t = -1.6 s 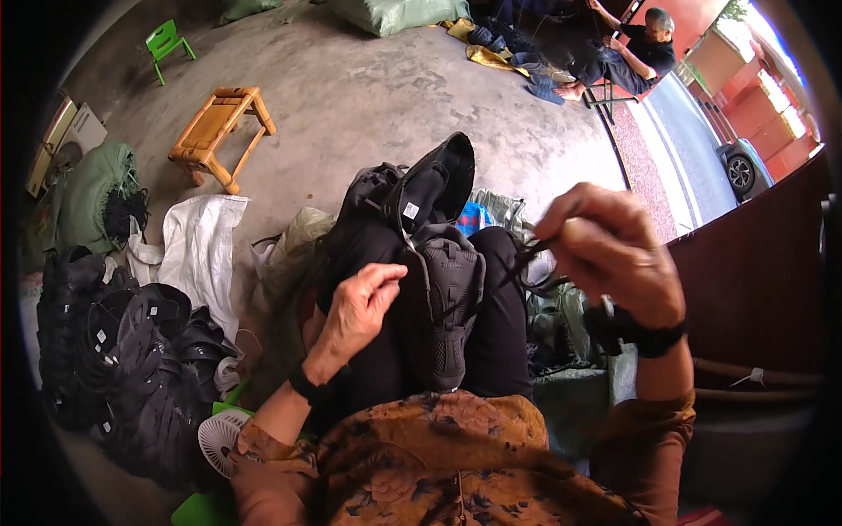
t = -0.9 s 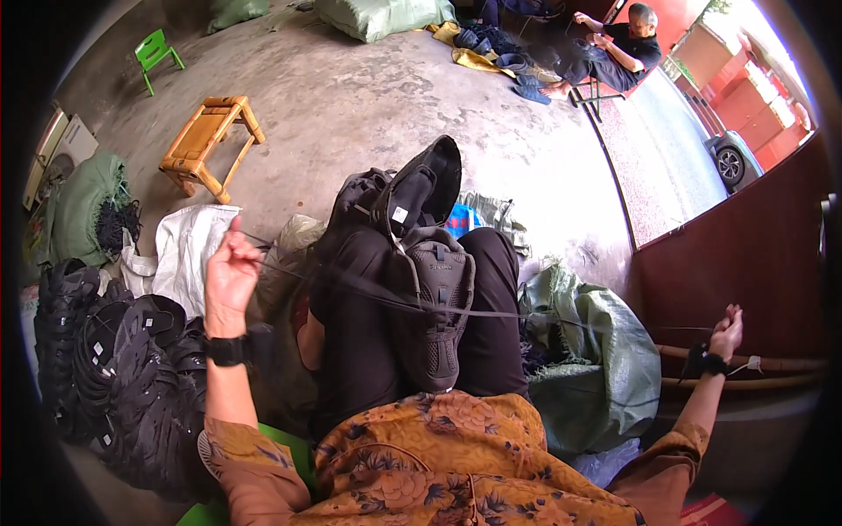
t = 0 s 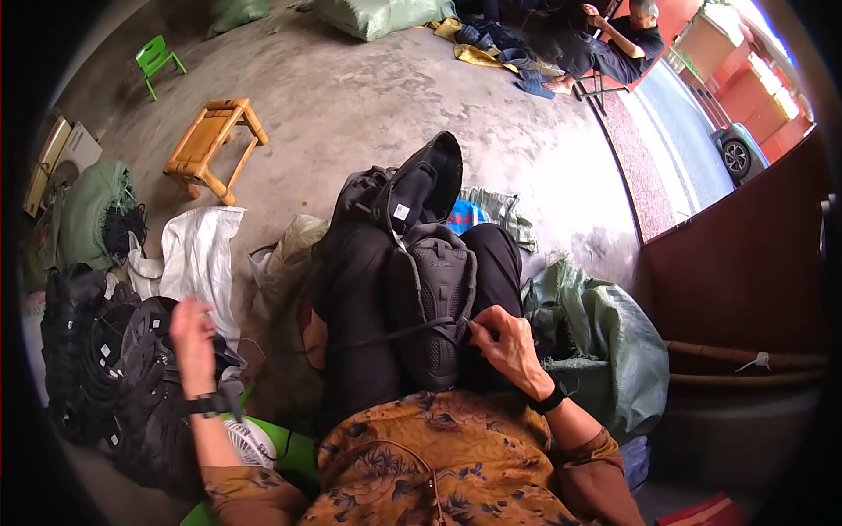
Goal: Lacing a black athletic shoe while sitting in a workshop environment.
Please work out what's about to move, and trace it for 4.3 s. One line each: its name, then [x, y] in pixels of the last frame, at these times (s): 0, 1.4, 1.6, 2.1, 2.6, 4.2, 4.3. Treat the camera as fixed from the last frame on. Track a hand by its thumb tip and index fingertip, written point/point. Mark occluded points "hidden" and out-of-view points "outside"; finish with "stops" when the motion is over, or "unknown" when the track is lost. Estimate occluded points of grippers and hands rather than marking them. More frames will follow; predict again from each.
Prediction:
black athletic shoe: [435, 302] [440, 301] [436, 302] [433, 290] [433, 281] [435, 294] [434, 292]
black shoelace: [424, 326] [450, 322] [453, 327] [475, 337] [475, 334] [474, 308] [473, 308]
left hand: [195, 307]/[193, 297] [415, 324]/[416, 325] [412, 328]/[411, 321] [412, 315]/[420, 313] [438, 325]/[442, 310] stops
right hand: [472, 324]/[479, 322] [467, 323]/[473, 318] [471, 318]/[465, 305] [458, 317]/[464, 311] [454, 287]/[457, 291] [541, 273]/[535, 278] [509, 286]/[503, 291]

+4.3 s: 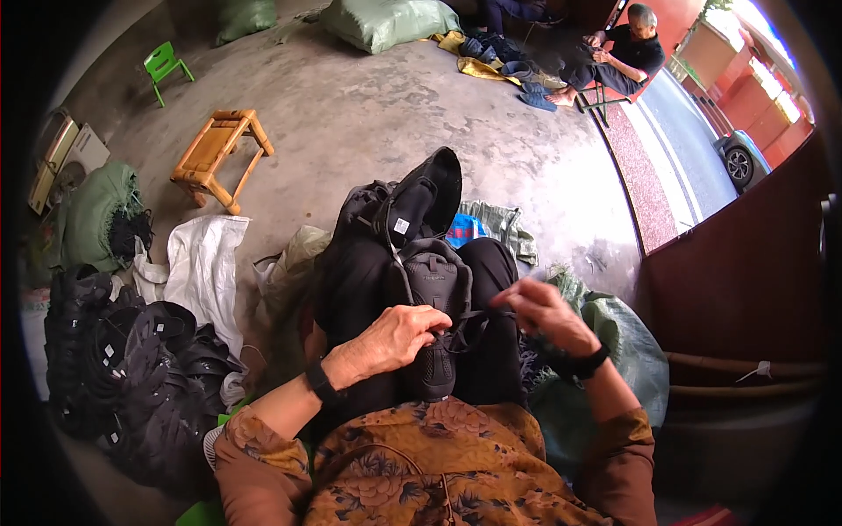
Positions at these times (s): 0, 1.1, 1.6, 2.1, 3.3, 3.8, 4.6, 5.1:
black athletic shoe: [435, 302] [439, 313] [441, 309] [435, 326] [438, 309] stops
black shoelace: [474, 320] [475, 286] [458, 328] [442, 306] [543, 259] [495, 276] [401, 305] [413, 330]
left hand: [434, 335]/[444, 324] [408, 330]/[414, 317] [424, 326]/[409, 322] [440, 308]/[429, 291] [417, 323]/[421, 320] [395, 335]/[406, 324] [216, 247]/[223, 237] [109, 330]/[111, 321]
right hand: [510, 299]/[505, 304] [569, 285]/[564, 283] [466, 330]/[457, 326] [459, 293]/[448, 302] [768, 139]/[756, 117] unknown

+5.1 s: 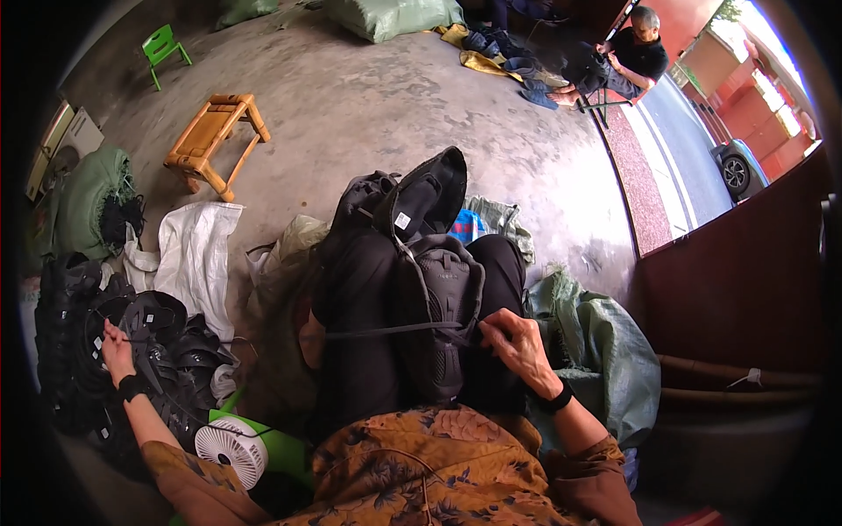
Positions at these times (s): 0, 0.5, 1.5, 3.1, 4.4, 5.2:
black shoelace: [414, 327] [439, 323] [455, 326] [575, 265] [535, 276] [553, 269]
left hand: [109, 321]/[110, 312] [403, 321]/[398, 320] [421, 323]/[419, 327] [441, 331]/[441, 323] [430, 320]/[429, 313] [481, 313]/[496, 283]
right hand: [485, 326]/[486, 326] [471, 322]/[481, 321] [480, 322]/[485, 322] [796, 153]/[791, 140] [678, 218]/[668, 214] unknown

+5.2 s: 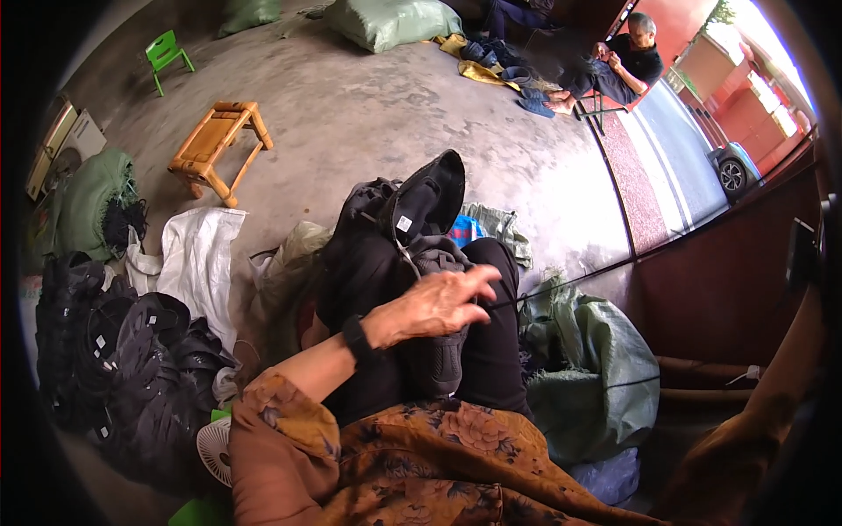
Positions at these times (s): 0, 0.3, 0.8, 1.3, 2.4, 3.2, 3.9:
black athletic shoe: [439, 335] [439, 335] [439, 335] [439, 335] [439, 335] [441, 308] [461, 303]
black shoelace: [549, 268] [556, 265] [429, 306] [420, 317] [447, 314] [478, 342] [516, 244]
left hand: [482, 309]/[496, 279] [452, 282]/[457, 283] [234, 235]/[242, 238] [148, 304]/[153, 301] [416, 309]/[410, 308] [426, 311]/[425, 307] [446, 323]/[440, 310]

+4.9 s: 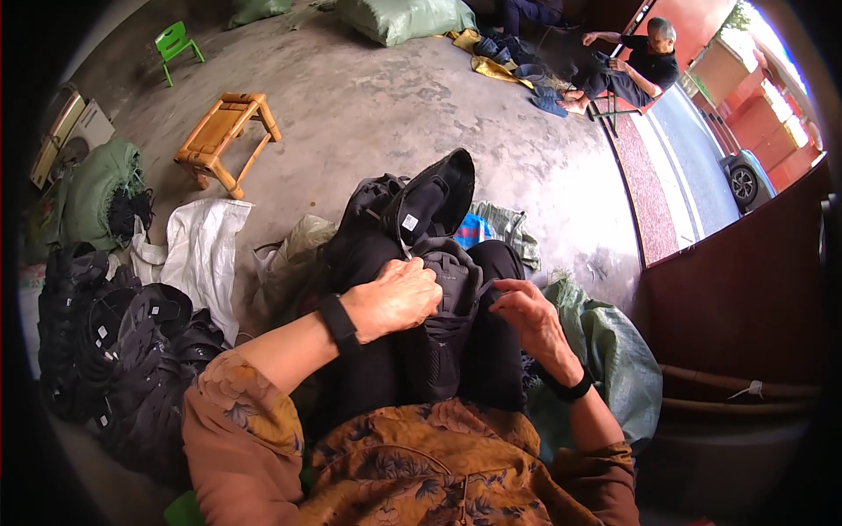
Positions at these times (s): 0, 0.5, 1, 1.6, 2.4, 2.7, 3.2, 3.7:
black shoelace: [482, 292] [463, 293] [552, 284] [425, 296] [461, 310] [458, 308] [440, 297] [566, 205]
left hand: [432, 312]/[415, 304] [457, 288]/[450, 289] [425, 315]/[443, 298] [355, 197]/[362, 184] [453, 278]/[441, 265] [454, 278]/[445, 269] [455, 275]/[444, 271] [449, 297]/[451, 289]
right hand: [508, 302]/[502, 299] [445, 303]/[434, 303] [796, 208]/[789, 196] [592, 271]/[586, 272] [465, 315]/[473, 313] [459, 308]/[461, 313] [435, 305]/[456, 306] unknown

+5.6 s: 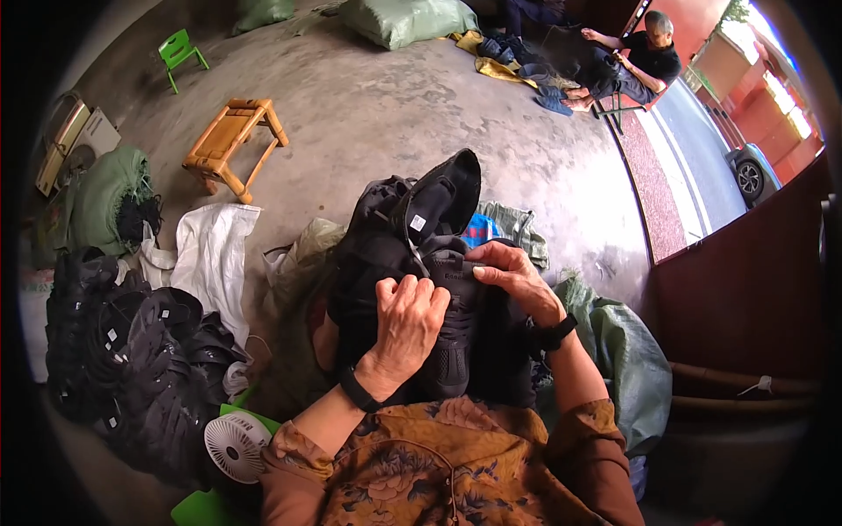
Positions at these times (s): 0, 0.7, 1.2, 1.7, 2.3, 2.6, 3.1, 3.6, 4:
left hand: [433, 301]/[436, 303] [444, 301]/[444, 303] [449, 303]/[450, 267] [449, 304]/[450, 272] [399, 295]/[406, 270] [385, 288]/[390, 276] [319, 271]/[322, 268] [396, 288]/[394, 279] [369, 267]/[385, 269]
right hand: [476, 272]/[468, 262] [475, 275]/[468, 264] [508, 268]/[504, 260] [465, 314]/[479, 307] [582, 320]/[579, 311] [525, 299]/[507, 298] [585, 263]/[574, 265] [549, 306]/[536, 312] [531, 287]/[516, 293]

